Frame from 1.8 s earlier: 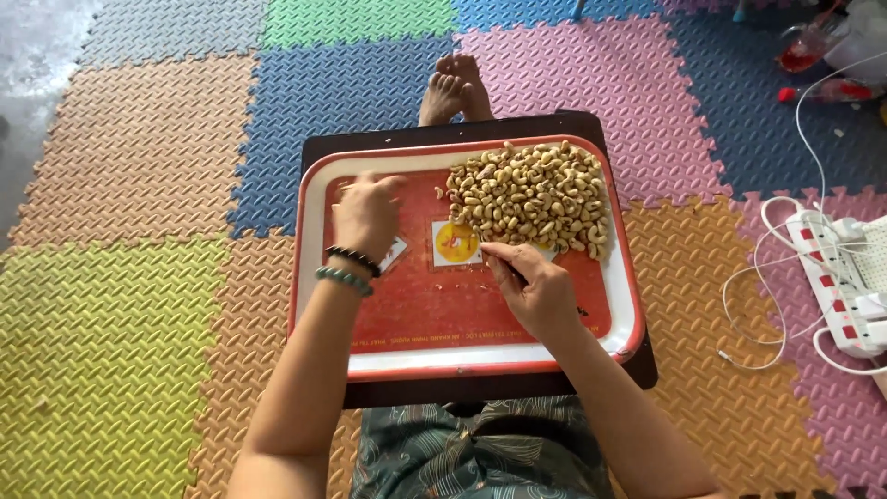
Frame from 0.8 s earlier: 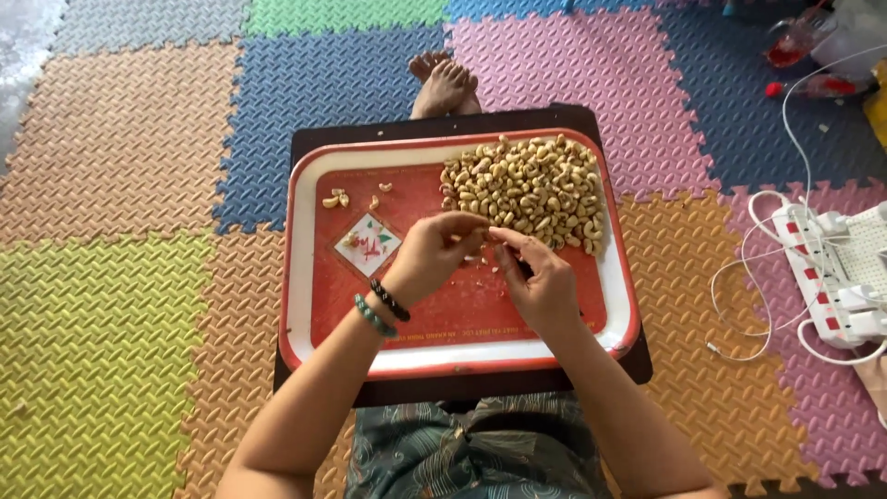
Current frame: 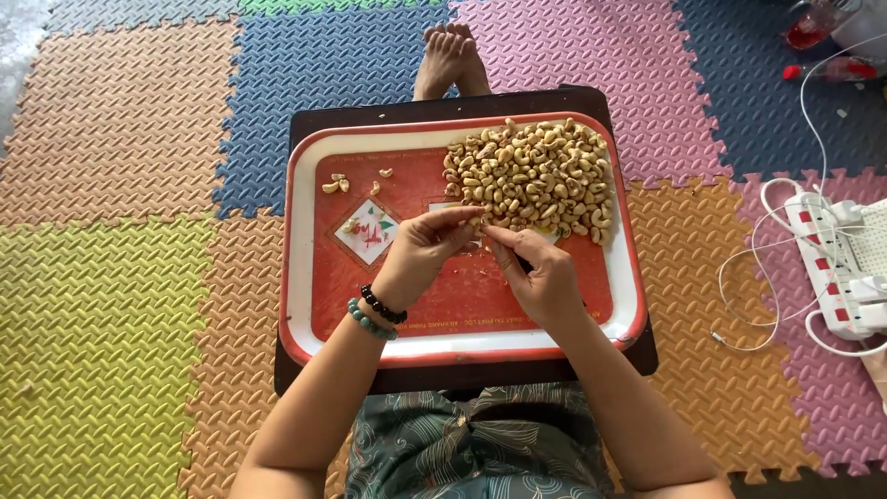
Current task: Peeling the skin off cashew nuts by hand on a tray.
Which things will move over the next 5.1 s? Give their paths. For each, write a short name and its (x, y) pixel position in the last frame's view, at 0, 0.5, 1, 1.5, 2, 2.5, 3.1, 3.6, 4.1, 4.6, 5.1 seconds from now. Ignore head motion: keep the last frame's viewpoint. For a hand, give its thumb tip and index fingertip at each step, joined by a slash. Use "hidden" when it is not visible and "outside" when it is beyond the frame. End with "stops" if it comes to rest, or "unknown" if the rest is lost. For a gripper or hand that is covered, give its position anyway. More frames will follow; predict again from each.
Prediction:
cashew nut: (481, 222) (479, 226) (483, 227) (484, 224) (483, 224) (483, 226) (483, 229) (482, 234) (480, 236) stops
left hand: (469, 227)/(473, 207) (470, 229)/(474, 212) (475, 228)/(480, 213) (473, 228)/(476, 213) (480, 236)/(484, 208) (479, 235)/(483, 214) (486, 243)/(484, 214) (488, 250)/(482, 224) (484, 250)/(479, 228) (482, 246)/(484, 219) (482, 249)/(482, 230)
right hand: (488, 244)/(480, 228) (485, 247)/(477, 234) (495, 235)/(487, 227) (497, 238)/(491, 217) (492, 238)/(489, 208) (498, 241)/(490, 228) (490, 246)/(489, 222) (490, 247)/(486, 223) (492, 246)/(486, 226) (488, 250)/(486, 227) (494, 251)/(487, 233)

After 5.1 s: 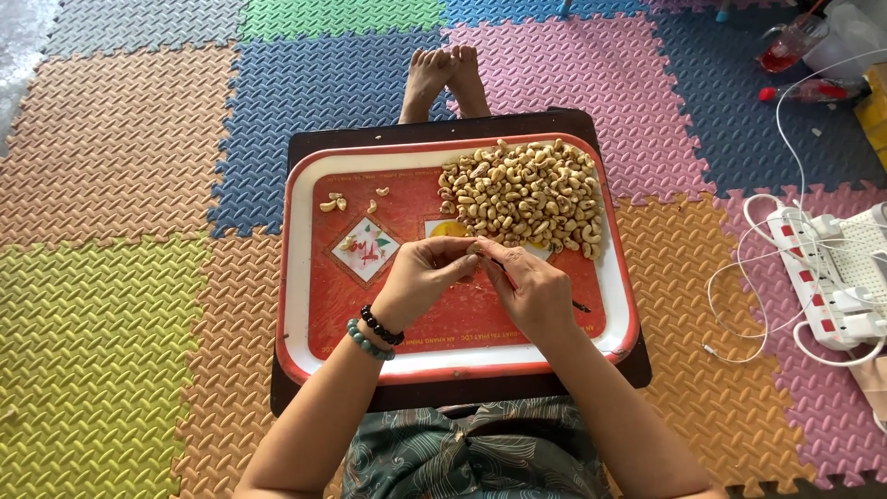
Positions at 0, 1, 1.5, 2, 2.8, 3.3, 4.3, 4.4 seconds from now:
left hand: (474, 259)/(474, 240) (459, 237)/(471, 230) (460, 242)/(469, 233) (458, 237)/(468, 229) (458, 237)/(462, 232) (463, 242)/(460, 241) (475, 258)/(471, 232) (474, 256)/(470, 232)

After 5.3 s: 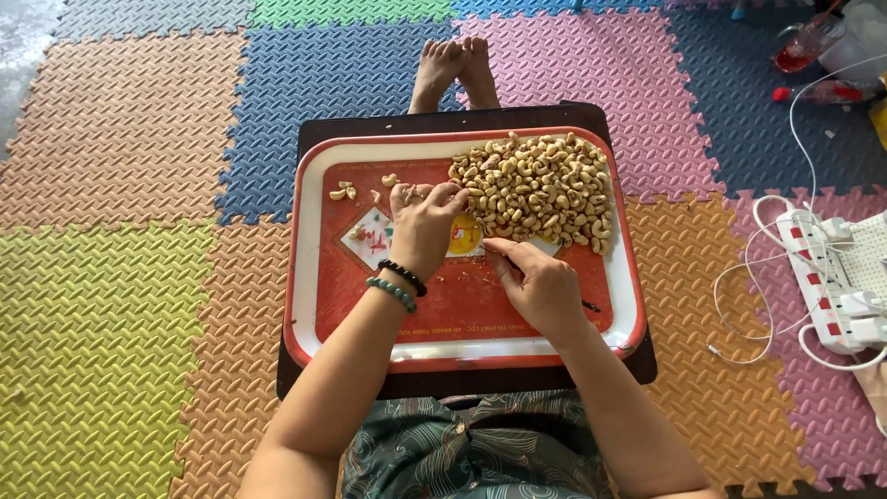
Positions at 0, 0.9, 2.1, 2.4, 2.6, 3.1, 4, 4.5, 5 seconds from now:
cashew nut: (462, 194) (484, 238) (481, 243) (479, 245) (480, 244) (481, 245) (481, 241) stops
left hand: (445, 212)/(465, 196) (479, 246)/(479, 226) (482, 253)/(478, 235) (479, 254)/(476, 236) (481, 254)/(478, 236) (482, 252)/(478, 236) (482, 246)/(479, 236) (471, 232)/(478, 230) (482, 245)/(479, 222)

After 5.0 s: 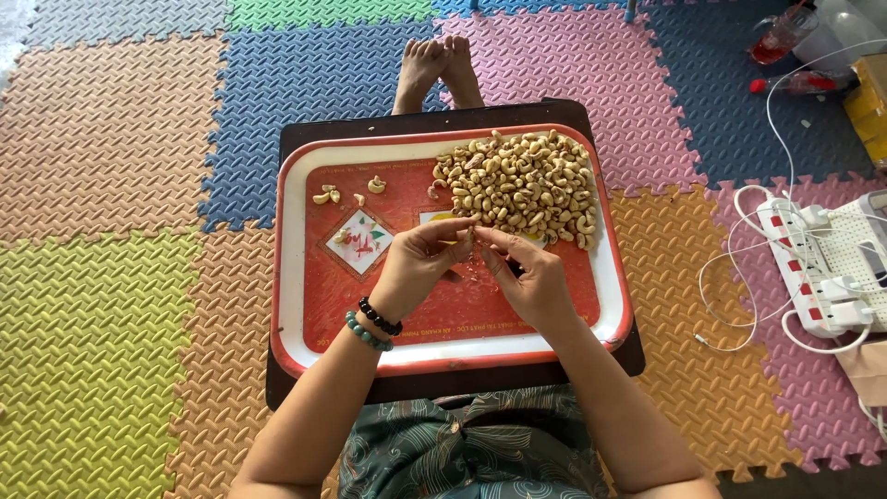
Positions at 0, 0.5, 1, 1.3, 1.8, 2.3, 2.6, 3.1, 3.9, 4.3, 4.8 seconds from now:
small dark-handled peeling knife: (511, 263) (509, 266) (506, 267) (507, 265) (507, 266) (507, 266) (510, 264) (518, 258) (524, 250) (527, 254) (534, 249)
cashew nut: (467, 236) (474, 241) (470, 242) (472, 236) (472, 235) (471, 232) (470, 235) (421, 204) (353, 160) stops
cashew nut: hidden hidden hidden hidden hidden hidden hidden hidden (486, 239) (494, 246) (499, 251)
left hand: (472, 242)/(469, 219) (470, 246)/(469, 232) (469, 246)/(468, 228) (470, 245)/(470, 229) (467, 241)/(468, 225) (466, 238)/(466, 223) (468, 240)/(467, 224) (402, 202)/(407, 189) (492, 249)/(490, 227) (496, 258)/(491, 246) (495, 255)/(493, 252)
right hand: (479, 250)/(476, 228) (485, 250)/(477, 238) (483, 252)/(474, 235) (483, 246)/(475, 236) (485, 245)/(475, 235) (484, 249)/(476, 239) (481, 247)/(476, 235) (494, 240)/(485, 229) (480, 244)/(489, 229) (492, 246)/(496, 248) (506, 240)/(506, 247)

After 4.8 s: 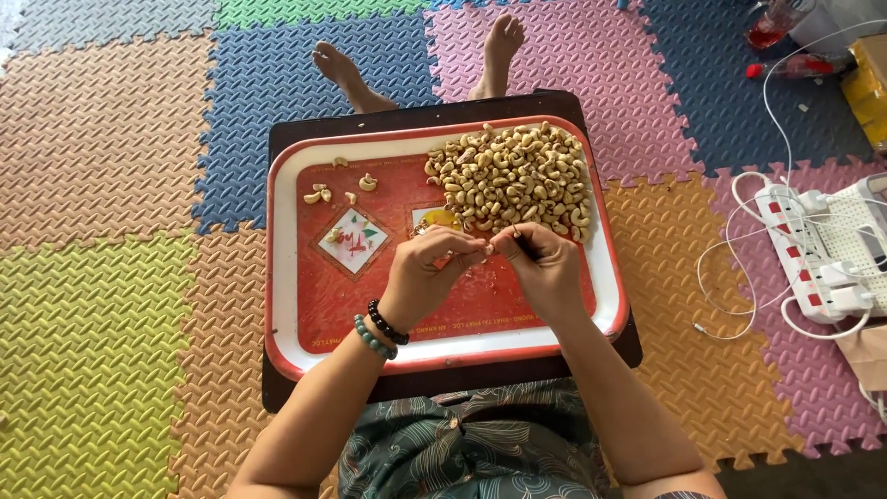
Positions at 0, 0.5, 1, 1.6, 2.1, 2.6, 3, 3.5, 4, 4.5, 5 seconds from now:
cashew nut: (489, 248) (479, 242) (483, 246) (478, 242) (477, 244) (476, 236) (476, 238) (477, 236) (479, 239) (477, 234) (469, 225)
left hand: (485, 252)/(482, 249) (477, 249)/(475, 234) (479, 256)/(476, 247) (482, 251)/(479, 231) (483, 256)/(472, 247) (474, 242)/(472, 229) (475, 244)/(472, 243) (468, 239)/(475, 229) (473, 243)/(474, 234) (471, 238)/(469, 229) (461, 229)/(462, 221)
right hand: (496, 237)/(496, 244) (478, 247)/(482, 241) (478, 249)/(482, 249) (475, 250)/(483, 240) (477, 241)/(478, 241) (477, 240)/(478, 229) (476, 238)/(477, 239) (478, 243)/(480, 234) (477, 246)/(479, 241) (477, 247)/(486, 234) (489, 239)/(484, 212)

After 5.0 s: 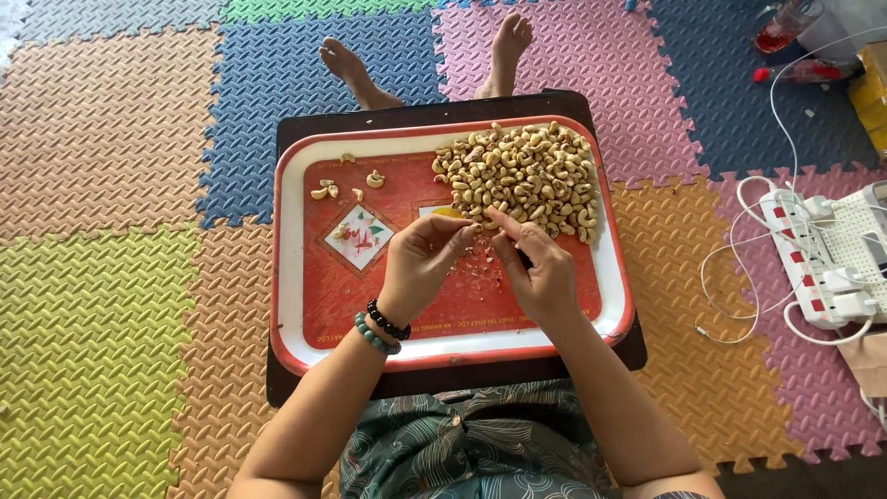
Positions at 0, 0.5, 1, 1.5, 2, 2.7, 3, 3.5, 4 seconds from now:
right hand: (496, 241)/(493, 213) (486, 242)/(481, 225) (486, 237)/(482, 218) (481, 240)/(478, 223) stops

